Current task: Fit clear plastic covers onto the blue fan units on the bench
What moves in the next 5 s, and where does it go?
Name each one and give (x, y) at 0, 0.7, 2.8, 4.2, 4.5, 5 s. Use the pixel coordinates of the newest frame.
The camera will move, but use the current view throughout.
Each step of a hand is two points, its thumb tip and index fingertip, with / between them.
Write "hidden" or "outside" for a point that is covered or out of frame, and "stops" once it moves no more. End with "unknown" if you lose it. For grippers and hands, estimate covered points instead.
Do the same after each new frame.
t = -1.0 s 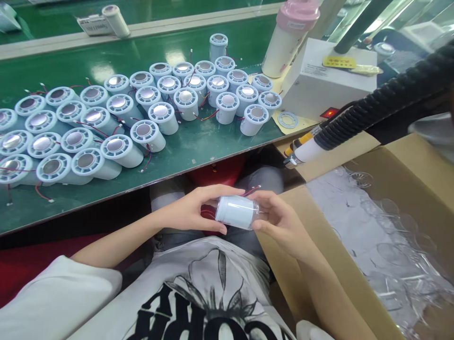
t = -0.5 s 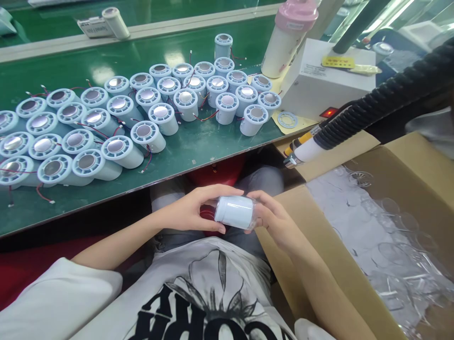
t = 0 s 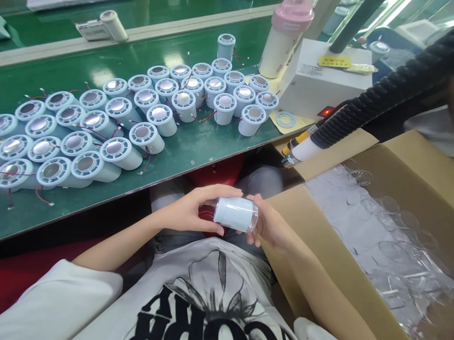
light blue fan unit: (234, 213) (233, 208) (241, 33) stops
light blue fan unit: (146, 138) (146, 138) (160, 155) (228, 202) (229, 207) (232, 212)
clear plastic cover: (239, 214) (237, 209) (241, 36) stops
clear plastic cover: hidden hidden (309, 196) (235, 205) (236, 209) (238, 213)
left hand: (222, 237)/(242, 195) (228, 226)/(238, 188) (168, 132)/(178, 152) (229, 218)/(235, 185) (226, 230)/(241, 187) (224, 235)/(242, 191)
right hand: (249, 191)/(238, 211) (237, 237)/(248, 193) (315, 187)/(285, 186) (241, 221)/(238, 198) (244, 225)/(244, 199) (247, 222)/(246, 199)

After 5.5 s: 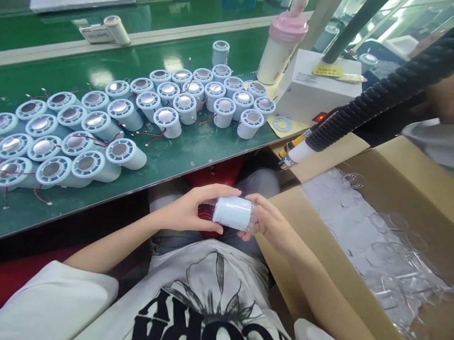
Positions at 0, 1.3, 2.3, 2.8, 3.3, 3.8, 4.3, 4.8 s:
light blue fan unit: (233, 212) (235, 214) (182, 86) (160, 31) stops
light blue fan unit: (167, 122) (167, 122) (167, 122) (167, 122) (179, 153) (204, 197) (217, 194) (223, 204)
clear plastic cover: (238, 214) (237, 214) (184, 89) (162, 37) stops
clear plastic cover: hidden hidden hidden hidden hidden (237, 187) (239, 198) (232, 206)
right hand: (251, 204)/(244, 204) (243, 233)/(242, 199) (371, 189)/(376, 188) unknown

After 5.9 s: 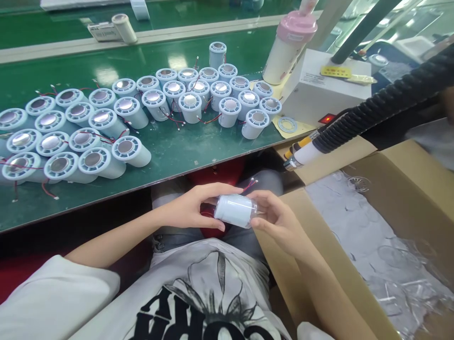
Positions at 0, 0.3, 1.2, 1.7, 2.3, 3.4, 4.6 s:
light blue fan unit: (233, 210) (233, 211) (245, 196) (267, 179) (261, 186) (254, 204) hidden
clear plastic cover: (240, 212) (238, 213) (252, 200) (277, 182) (280, 196) (262, 206) hidden
left hand: (223, 233)/(243, 190) (223, 232)/(243, 191) (236, 212)/(254, 172) (274, 184)/(288, 160) (260, 197)/(279, 178) (251, 218)/(269, 183) unknown
right hand: (247, 219)/(247, 199) (248, 209)/(245, 199) (260, 187)/(244, 197) (282, 172)/(263, 176) (287, 179)/(271, 194) (261, 228)/(269, 200) unknown

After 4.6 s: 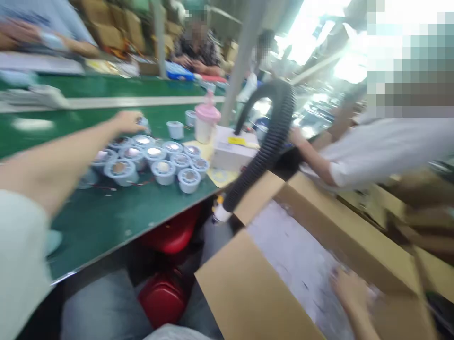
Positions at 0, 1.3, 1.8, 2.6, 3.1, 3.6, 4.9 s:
light blue fan unit: (175, 129) (175, 129) (178, 111) (145, 295) (157, 279) (163, 270) (165, 298)
clear plastic cover: hidden hidden hidden (182, 267) (167, 278) (170, 271) (173, 297)

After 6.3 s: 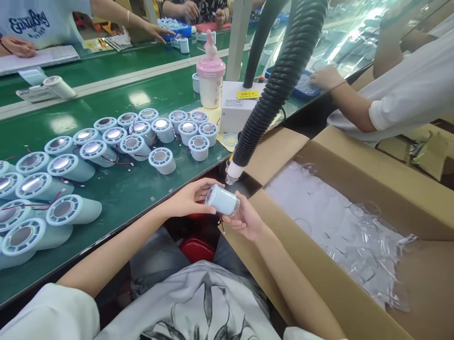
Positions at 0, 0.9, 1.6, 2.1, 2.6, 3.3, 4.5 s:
light blue fan unit: (222, 200) (195, 240) (146, 142) (124, 99) stops
light blue fan unit: (162, 161) (162, 161) (162, 161) (162, 161) (175, 194) (195, 232) (217, 201)
clear plastic cover: (227, 203) (193, 242) hidden hidden (129, 104) stops
clear plastic cover: hidden hidden hidden hidden hidden (205, 231) (222, 204)
left hand: (216, 214)/(224, 185) (192, 266)/(207, 211) unknown
right hand: (233, 189)/(220, 206) (220, 252)/(213, 219) (342, 221)/(346, 219) unknown

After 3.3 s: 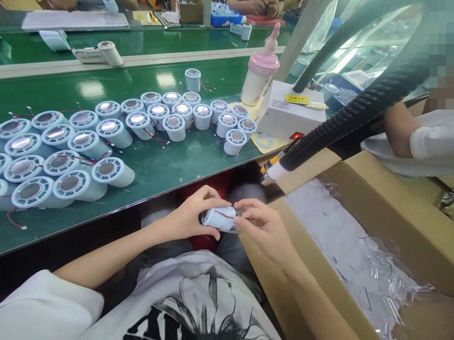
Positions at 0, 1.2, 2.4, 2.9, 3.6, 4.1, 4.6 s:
light blue fan unit: (220, 218) (243, 195) (228, 224) (227, 229) stops
clear plastic cover: (233, 220) (250, 199) (234, 226) stops
left hand: (223, 241)/(232, 207) (241, 204)/(246, 179) (213, 250)/(237, 203) (211, 254)/(235, 208) (211, 253)/(236, 211) (217, 247)/(235, 208) (216, 254)/(235, 206)
right hand: (236, 216)/(239, 227) (246, 213)/(257, 199) (241, 243)/(244, 215) (245, 226)/(241, 216) (243, 204)/(228, 230) (245, 205)/(222, 234) (243, 240)/(237, 208)

